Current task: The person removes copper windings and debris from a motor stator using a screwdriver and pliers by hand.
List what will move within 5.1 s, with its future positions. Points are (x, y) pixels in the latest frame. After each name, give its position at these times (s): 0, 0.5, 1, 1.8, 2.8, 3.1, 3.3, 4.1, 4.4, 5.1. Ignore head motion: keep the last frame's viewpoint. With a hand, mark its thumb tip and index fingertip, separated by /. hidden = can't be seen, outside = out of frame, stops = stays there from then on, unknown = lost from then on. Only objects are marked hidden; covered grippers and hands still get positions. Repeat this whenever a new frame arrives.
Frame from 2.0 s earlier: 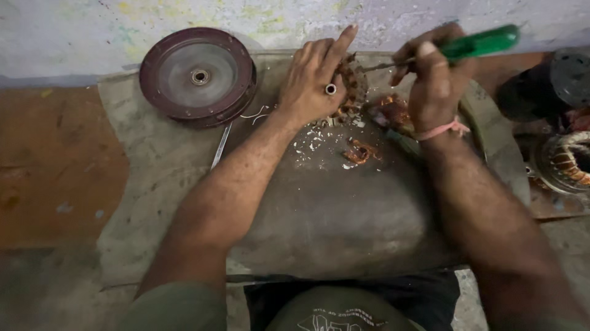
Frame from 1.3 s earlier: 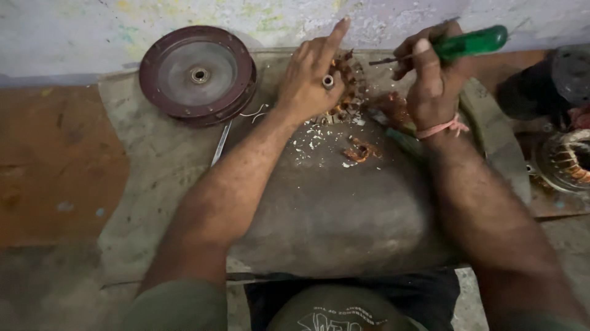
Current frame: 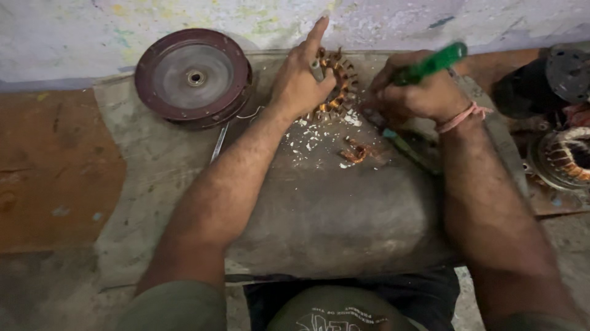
green-handled screwdriver: (406, 75) (402, 44) (401, 48) (398, 63) (416, 50) (409, 49) (411, 51) (409, 51) (401, 54) (399, 55)
left hand: (325, 74)/(320, 17) (327, 73)/(325, 20) (329, 73)/(327, 20) stops
right hand: (386, 94)/(378, 89) (378, 55)/(385, 54) (377, 65)/(383, 63) (379, 72)/(378, 66) (384, 52)/(388, 53) (376, 58)/(381, 59) (381, 56)/(383, 58) (379, 57)/(382, 59) (372, 63)/(377, 64) (372, 65)/(375, 66)

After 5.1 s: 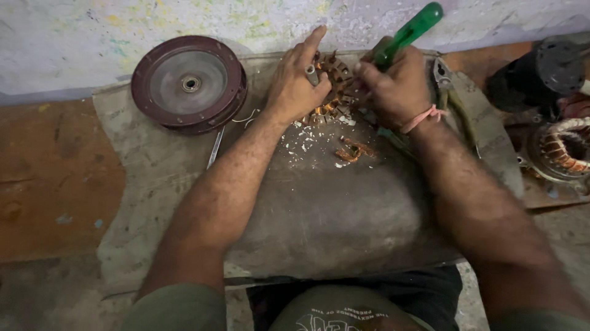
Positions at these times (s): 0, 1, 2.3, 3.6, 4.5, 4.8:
green-handled screwdriver: (387, 54) (393, 49) (401, 54) (397, 35) stops
left hand: (322, 78)/(318, 24) (318, 76)/(316, 24) (327, 97)/(316, 38) (321, 64)/(312, 56) stops
right hand: (361, 65)/(364, 66) (366, 56)/(371, 55) (388, 63)/(389, 56) (358, 52)/(358, 51) stops

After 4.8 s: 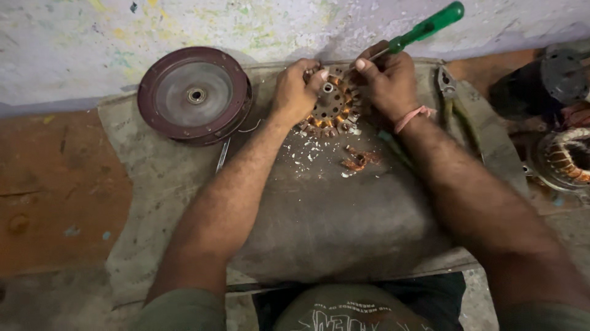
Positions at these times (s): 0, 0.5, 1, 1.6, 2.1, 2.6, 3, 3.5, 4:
green-handled screwdriver: (396, 45) (392, 45) (397, 46) (393, 47) (398, 48) (386, 46) stops

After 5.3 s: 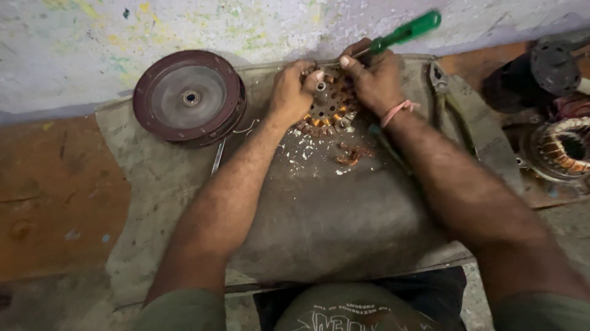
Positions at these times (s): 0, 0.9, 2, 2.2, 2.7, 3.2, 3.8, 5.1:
green-handled screwdriver: (378, 45) (380, 45) (385, 47) (379, 48) (379, 48) (391, 46) (377, 49) (373, 73)
left hand: (317, 75)/(311, 65) (320, 73)/(312, 65) (320, 75)/(313, 66) (320, 75)/(312, 65) (318, 75)/(311, 63) (320, 75)/(313, 62) (318, 76)/(312, 64) (334, 89)/(322, 76)
right hand: (341, 59)/(344, 59) (345, 60)/(345, 61) (344, 60)/(345, 59) (341, 64)/(343, 62) (343, 63)/(347, 60) (350, 55)/(352, 56) (341, 61)/(344, 60) (359, 99)/(350, 87)

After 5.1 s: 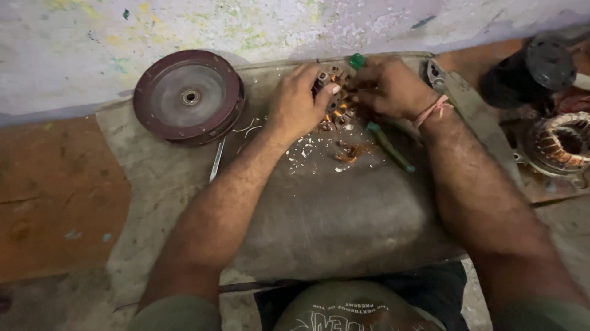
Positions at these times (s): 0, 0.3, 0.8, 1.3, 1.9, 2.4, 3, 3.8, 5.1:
bundle of copper wire: hidden hidden hidden hidden (351, 83) (373, 76) hidden hidden hidden
left hand: (333, 87)/(321, 73) (331, 85)/(320, 68) (335, 80)/(323, 73) (306, 64)/(304, 72) (292, 55)/(296, 71) (301, 65)/(299, 53) (301, 60)/(310, 57) (336, 90)/(332, 62) (333, 95)/(335, 59)
right hand: (358, 97)/(349, 84) (361, 90)/(356, 86) (377, 56)/(387, 54) (361, 100)/(351, 56) (359, 94)/(363, 100) (401, 85)/(397, 89) (377, 94)/(393, 92) (348, 76)/(344, 57) (350, 72)/(349, 70)

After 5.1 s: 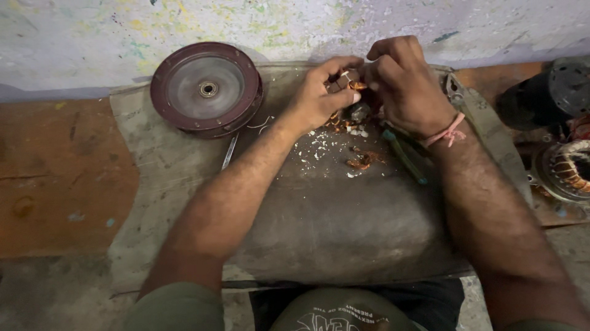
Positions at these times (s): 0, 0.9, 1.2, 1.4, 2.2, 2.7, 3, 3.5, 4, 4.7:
motor stator with copper windings: (345, 96) (345, 97) (346, 96) (347, 96) (350, 94) (352, 88) (347, 88) (348, 90) (347, 85) (344, 82)
left hand: (354, 98)/(359, 62) (360, 94)/(360, 70) (359, 92)/(356, 66) (359, 92)/(358, 68) (359, 99)/(358, 69) (355, 96)/(349, 67) (347, 93)/(341, 61) (355, 96)/(343, 66) (348, 90)/(340, 62) (345, 90)/(334, 62)
right hand: (376, 78)/(376, 75) (376, 83)/(376, 79) (369, 81)/(377, 78) (369, 90)/(368, 79) (365, 96)/(374, 74) (369, 92)/(381, 97) (370, 91)/(378, 87) (368, 90)/(375, 88) (358, 93)/(366, 94) (369, 91)/(368, 77)

